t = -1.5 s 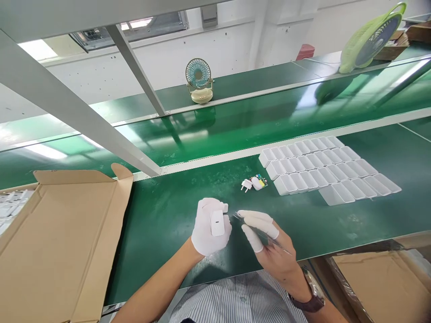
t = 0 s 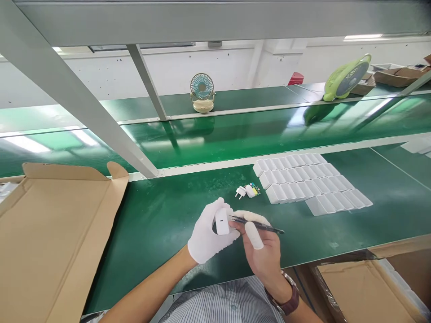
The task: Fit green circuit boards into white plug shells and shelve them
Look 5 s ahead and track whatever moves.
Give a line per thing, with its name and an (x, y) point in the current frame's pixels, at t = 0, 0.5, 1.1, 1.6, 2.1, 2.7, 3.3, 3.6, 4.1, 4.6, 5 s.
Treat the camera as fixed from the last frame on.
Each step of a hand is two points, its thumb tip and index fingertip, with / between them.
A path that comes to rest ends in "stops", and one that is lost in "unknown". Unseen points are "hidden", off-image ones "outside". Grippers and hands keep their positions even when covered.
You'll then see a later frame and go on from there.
white charger shell with wired plug: (222, 222) (220, 232) (217, 233) (217, 231) (218, 231) (215, 229) (214, 204) (210, 228) (211, 216) (208, 220) (219, 227)
black metal tweezers: (259, 225) (255, 247) (251, 245) (250, 239) (257, 239) (253, 231) (253, 219) stops
left hand: (233, 229)/(222, 199) (233, 230)/(228, 225) (233, 228)/(221, 233) (232, 227)/(219, 231) (226, 223)/(226, 227) (227, 226)/(226, 218) (208, 203)/(216, 200) unknown
right hand: (247, 224)/(243, 217) (235, 248)/(233, 236) (233, 246)/(229, 236) (229, 239)/(226, 233) (236, 240)/(234, 231) (258, 227)/(244, 216) (232, 233)/(233, 215) (223, 237)/(208, 235) (216, 228)/(205, 218) (213, 225)/(211, 213) (225, 222)/(215, 224)

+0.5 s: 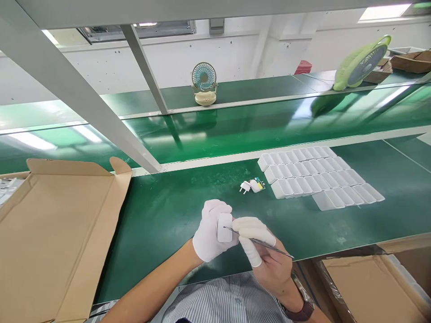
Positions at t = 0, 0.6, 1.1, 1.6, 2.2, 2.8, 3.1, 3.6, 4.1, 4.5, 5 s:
white charger shell with wired plug: (225, 227) (222, 227) (222, 226) (223, 226) (220, 224) (218, 199) (215, 224) (216, 211) (212, 215) (223, 223) (225, 225)
black metal tweezers: (263, 243) (258, 241) (257, 235) (264, 235) (259, 226) (258, 214) stops
left hand: (238, 225)/(233, 220) (238, 223)/(226, 228) (237, 222)/(224, 226) (231, 218)/(231, 222) (232, 221)/(231, 213) (213, 198)/(221, 196) unknown
right hand: (241, 244)/(239, 232) (239, 241)/(235, 232) (235, 234)/(232, 228) (242, 235)/(241, 227) (264, 222)/(249, 211) (238, 229)/(238, 210) (229, 232)/(214, 230) (221, 222)/(209, 213) (218, 220)/(215, 208) (230, 217)/(220, 219) (228, 220)/(218, 220)

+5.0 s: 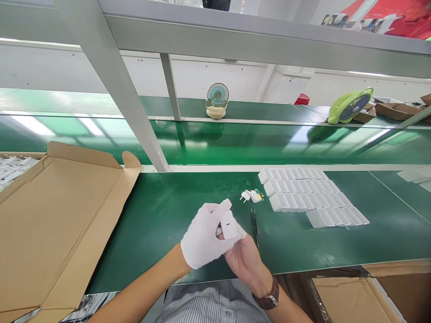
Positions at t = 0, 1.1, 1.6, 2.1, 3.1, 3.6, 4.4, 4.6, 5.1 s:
white charger shell with wired plug: (228, 225) (248, 221) (222, 171) (206, 138) (140, 139) stops
black metal tweezers: (255, 226) (255, 226) (255, 226) (255, 226) (166, 180) (159, 183) (147, 188) stops
green circuit board with wired plug: (256, 196) (256, 196) (256, 196) (256, 196) (256, 196) (256, 196) (247, 206) (246, 209) (241, 215)
white plug shell: (276, 203) (276, 203) (276, 203) (276, 203) (274, 209) (241, 210) (225, 203) (217, 197) (218, 204)
left hand: (230, 233)/(229, 203) (236, 234)/(237, 224) unknown
right hand: (232, 220)/(222, 220) (242, 232)/(240, 219) (274, 242)/(272, 247) (274, 242)/(271, 247) (283, 228)/(286, 234) (252, 223)/(251, 230) (255, 208)/(253, 203) (256, 217)/(258, 199) (249, 223)/(244, 211)

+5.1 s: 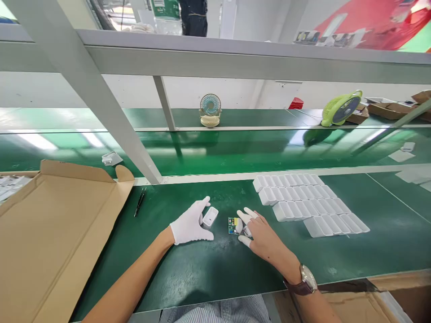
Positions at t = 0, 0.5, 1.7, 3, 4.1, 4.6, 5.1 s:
green circuit board with wired plug: (235, 226) (233, 206) (214, 212) (214, 215) (211, 215) stops
left hand: (210, 235)/(207, 196) (218, 238)/(212, 220) (215, 219)/(213, 211) (213, 221)/(212, 215) (206, 217)/(205, 202) (208, 214)/(205, 209) unknown
right hand: (243, 235)/(237, 223) (236, 217)/(235, 198) (224, 220)/(217, 204) (219, 223)/(213, 206) (217, 223)/(209, 211) (218, 224)/(208, 216) (216, 224)/(208, 216)

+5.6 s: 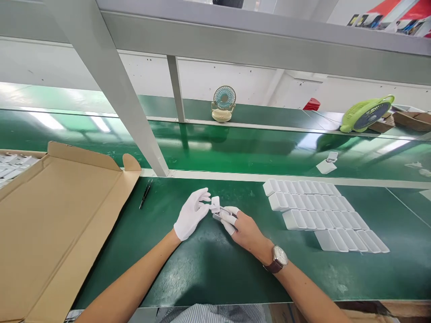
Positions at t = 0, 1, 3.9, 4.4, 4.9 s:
white plug shell: (222, 214) (212, 217) (120, 140) stops
white plug shell: (275, 202) (275, 202) (275, 202) (278, 198) (250, 182)
left hand: (207, 204)/(207, 190) (220, 221)/(216, 198) (238, 172)/(236, 165) (283, 210)/(285, 205) (256, 184)/(247, 182)
right hand: (226, 222)/(217, 213) (220, 210)/(211, 207) (219, 209)/(222, 205) unknown

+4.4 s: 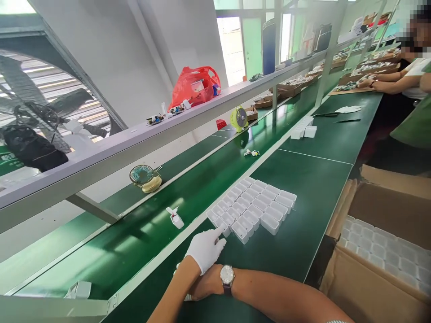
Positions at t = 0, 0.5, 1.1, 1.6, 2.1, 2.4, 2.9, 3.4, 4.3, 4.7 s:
white plug shell: (224, 228) (189, 240) (169, 295) (169, 295) (161, 292) stops
green circuit board with wired plug: (255, 153) (255, 153) (255, 153) (255, 153) (255, 153) (255, 153) (255, 153) (255, 153) (182, 225) (190, 274)
left hand: (224, 243)/(226, 234) (186, 243)/(185, 245) (159, 308)/(162, 294) (173, 309)/(160, 280) (155, 317)/(151, 286) (137, 315)/(144, 316) (144, 309)/(145, 303) (143, 313)/(145, 301) (146, 306)/(149, 299) (146, 315)/(149, 300)

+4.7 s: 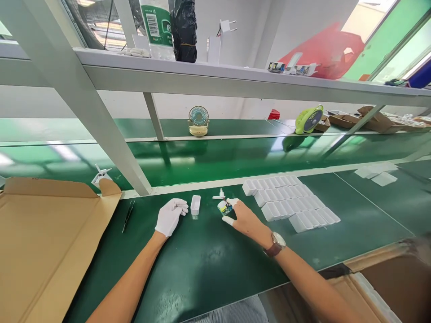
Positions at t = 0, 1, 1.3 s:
green circuit board with wired plug: (224, 207) (220, 206) (209, 202)
left hand: (182, 209)/(185, 203) (200, 218)/(194, 192) (201, 216)/(196, 203)
right hand: (227, 217)/(226, 204) (228, 212)/(222, 195) (218, 210)/(214, 191)

